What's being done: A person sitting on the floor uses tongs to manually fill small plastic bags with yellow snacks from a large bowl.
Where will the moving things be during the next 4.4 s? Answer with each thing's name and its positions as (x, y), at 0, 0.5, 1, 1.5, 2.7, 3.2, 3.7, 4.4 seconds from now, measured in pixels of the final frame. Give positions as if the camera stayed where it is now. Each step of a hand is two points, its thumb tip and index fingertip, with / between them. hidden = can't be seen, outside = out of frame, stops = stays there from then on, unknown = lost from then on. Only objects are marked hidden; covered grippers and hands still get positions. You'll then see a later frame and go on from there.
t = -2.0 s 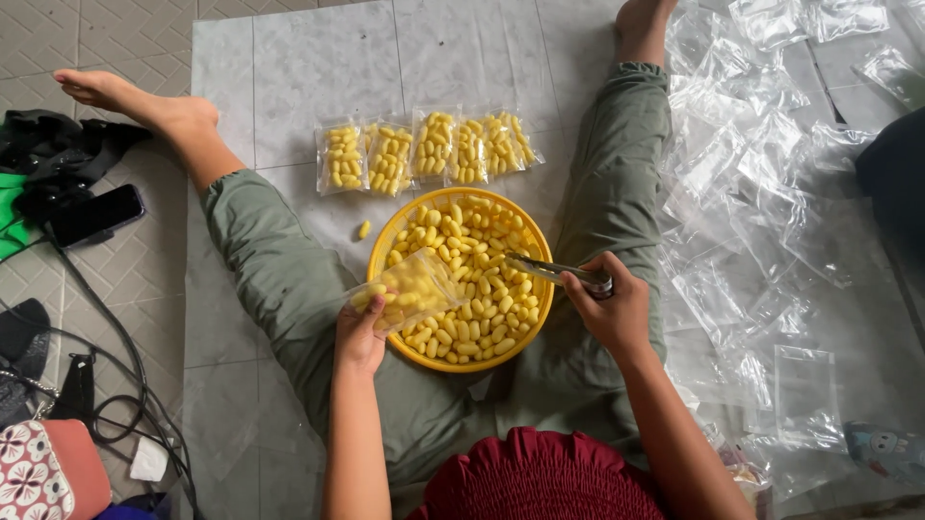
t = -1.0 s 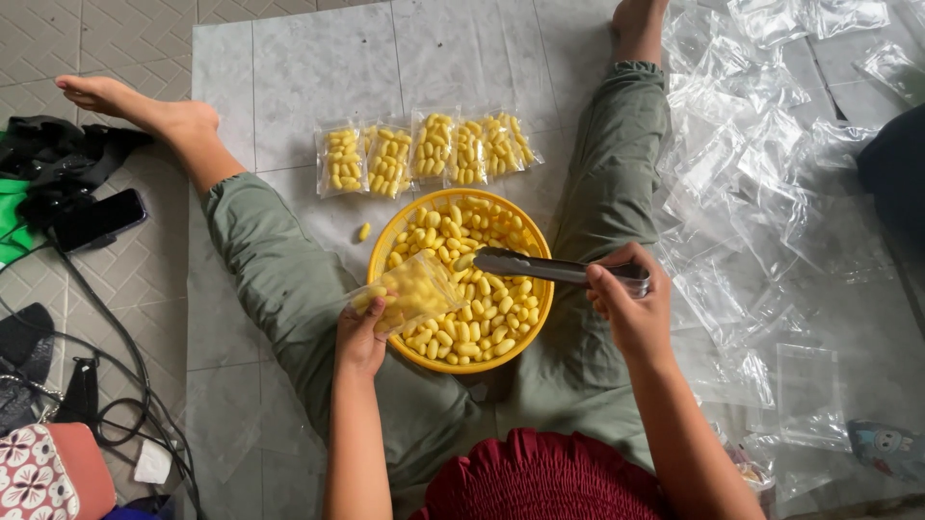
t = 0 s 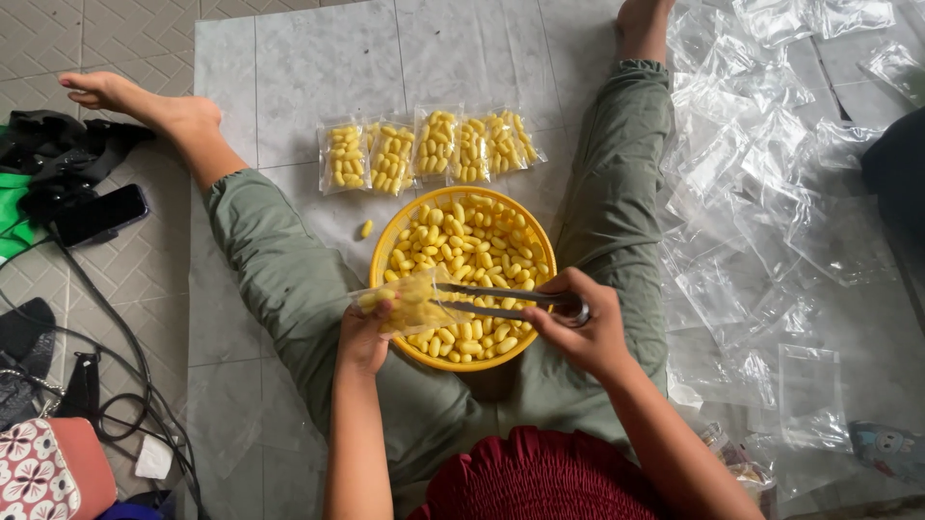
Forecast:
metal tongs: (509, 302) (504, 242) (561, 270) (504, 301) (504, 323) (488, 317) (551, 279) (552, 269)
right hand: (524, 305)/(538, 293) (508, 249)/(527, 241) (597, 261)/(600, 270) (517, 311)/(534, 299) (526, 344)/(526, 321) (507, 338)/(512, 315) (563, 298)/(582, 276) (588, 253)/(593, 267)

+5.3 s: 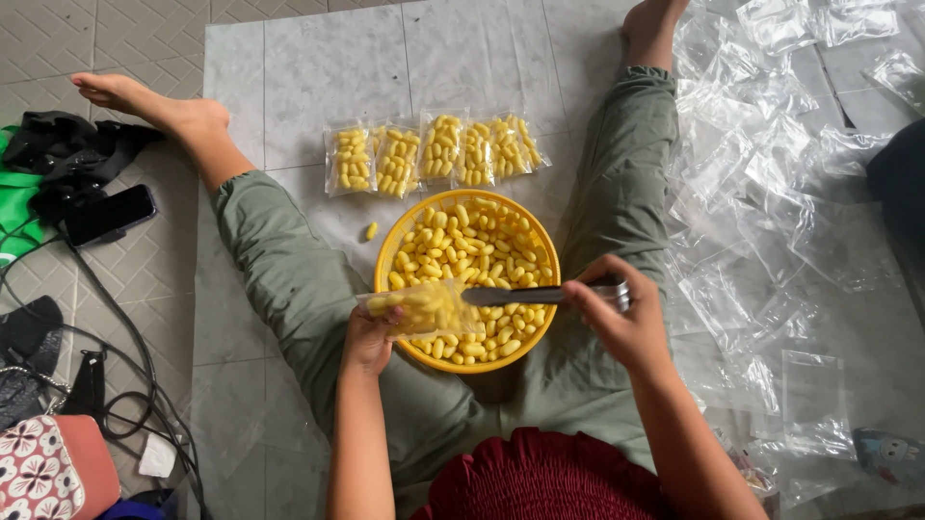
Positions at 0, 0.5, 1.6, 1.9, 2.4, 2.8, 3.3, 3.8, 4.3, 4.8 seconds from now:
metal tongs: (543, 295) (533, 290) (533, 292) (543, 279) (554, 277) (520, 309) (567, 287) (537, 298) (539, 292) (513, 279)
clear bag of yellow snacks: (416, 309) (413, 295) (409, 296) (407, 292) (408, 294) (410, 308) (412, 303) (413, 302) (410, 301) (404, 294)
left hand: (407, 305)/(400, 301) (394, 290)/(393, 288) (390, 288)/(393, 289) (384, 287)/(391, 288) (386, 288)/(391, 288) (403, 298)/(401, 299) (398, 291)/(396, 298) (397, 291)/(398, 295) (394, 290)/(396, 293) (375, 288)/(387, 287)
right hand: (562, 288)/(572, 288) (531, 287)/(555, 287) (549, 298)/(566, 284) (536, 286)/(564, 277) (576, 274)/(588, 274) (531, 309)/(548, 297) (577, 297)/(593, 276) (548, 312)/(556, 289) (564, 282)/(574, 281) (555, 263)/(552, 280)

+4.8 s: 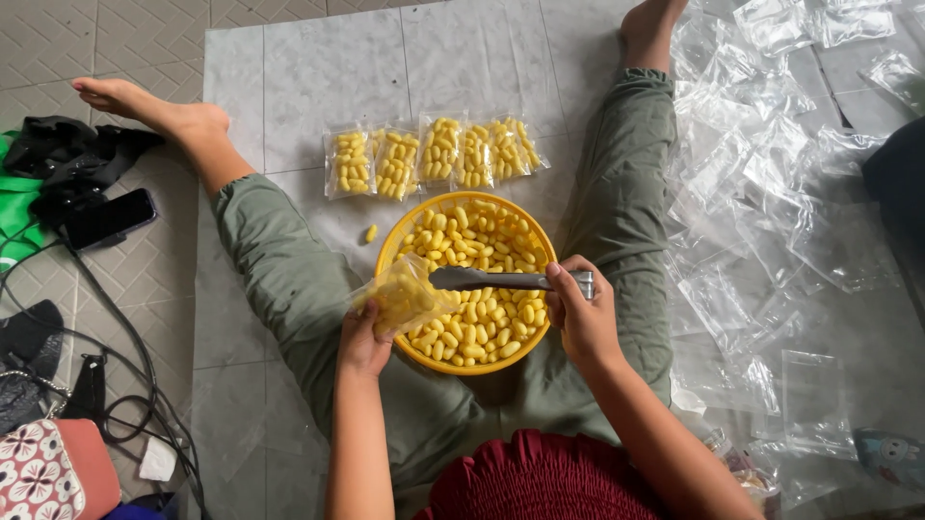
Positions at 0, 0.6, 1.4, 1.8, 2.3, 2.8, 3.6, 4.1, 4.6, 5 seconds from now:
metal tongs: (512, 280) (498, 289) (514, 293) (536, 273) (533, 282) (522, 288) (516, 310) stops
right hand: (553, 264)/(551, 281) (515, 298)/(533, 279) (526, 296)/(545, 285) (549, 278)/(566, 264) (544, 293)/(559, 272) (558, 270)/(563, 283) (531, 322)/(547, 303) (526, 332)/(541, 316) (532, 336)/(549, 318) (533, 325)/(549, 311)

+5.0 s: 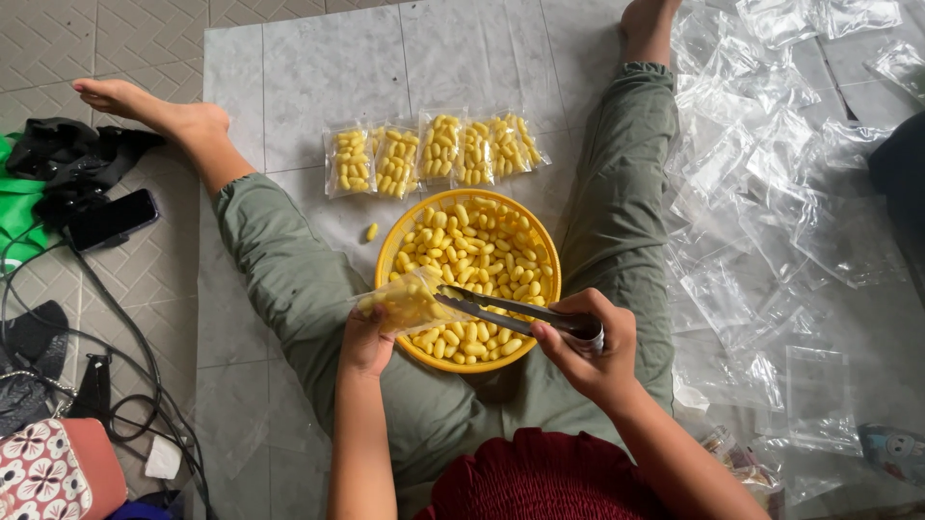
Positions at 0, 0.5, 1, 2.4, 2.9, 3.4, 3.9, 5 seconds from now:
metal tongs: (517, 312) (516, 315) (510, 311) (506, 291) (511, 300) (527, 282) (513, 287) (522, 266)
clear bag of yellow snacks: (405, 302) (400, 305) (396, 307) (401, 309) (410, 325) (418, 319) (437, 297) (455, 282)
left hand: (381, 299)/(391, 295) (382, 301)/(392, 297) (375, 300)/(388, 298) (381, 299)/(393, 296) (399, 299)/(407, 295) (396, 292)/(412, 291) (418, 287)/(433, 301) (439, 302)/(424, 285)
right hand: (534, 322)/(550, 307) (532, 323)/(548, 309) (527, 324)/(542, 300) (536, 273)/(532, 258) (548, 278)/(532, 266) (567, 262)/(548, 252) (558, 289)/(534, 283) (522, 283)/(522, 263)

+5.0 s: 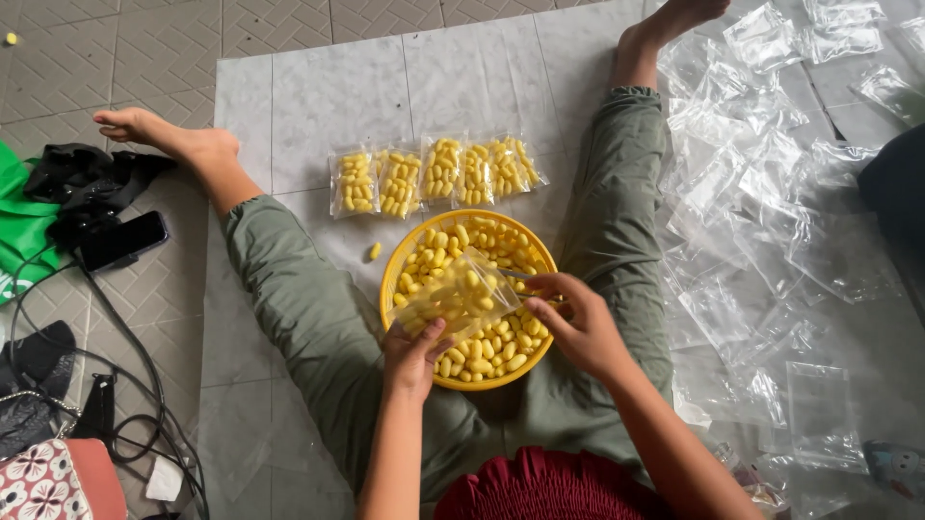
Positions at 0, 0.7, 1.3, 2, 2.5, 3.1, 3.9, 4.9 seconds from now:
clear bag of yellow snacks: (458, 299) (494, 341) (485, 346) (491, 340) (498, 352) (501, 349) (503, 351) (495, 359)
left hand: (443, 319)/(428, 303) (503, 316)/(500, 294) (501, 302)/(504, 291) (490, 313)/(493, 313) (503, 319)/(505, 316) (505, 323)/(506, 317) (505, 324)/(508, 320) (500, 322)/(502, 323)
right hand: (524, 299)/(524, 280) (508, 304)/(512, 305) (508, 319)/(509, 313) (507, 323)/(511, 312) (511, 323)/(509, 316) (511, 324)/(511, 317) (513, 326)/(512, 318) (510, 330)/(535, 334)

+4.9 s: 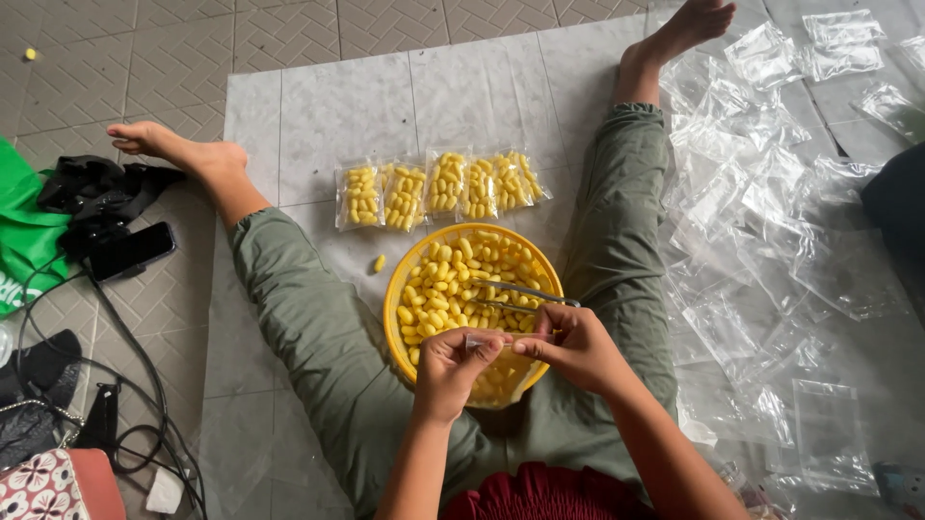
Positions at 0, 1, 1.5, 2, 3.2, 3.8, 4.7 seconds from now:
clear bag of yellow snacks: (497, 370) (471, 312) (473, 303) (465, 293) (480, 181) stops
empty clear plastic bag: hidden hidden hidden hidden hidden (691, 274) (469, 385)
left hand: (502, 333)/(505, 334) (472, 320)/(462, 333) (490, 323)/(478, 341) (479, 321)/(459, 303) (315, 330)/(329, 306) (369, 325)/(368, 311) (394, 335)/(469, 303)
right hand: (513, 341)/(538, 345) (487, 367)/(492, 357) (495, 354)/(504, 349) (512, 313)/(508, 312) (675, 319)/(730, 295) (690, 274)/(697, 245) (500, 384)/(471, 365)

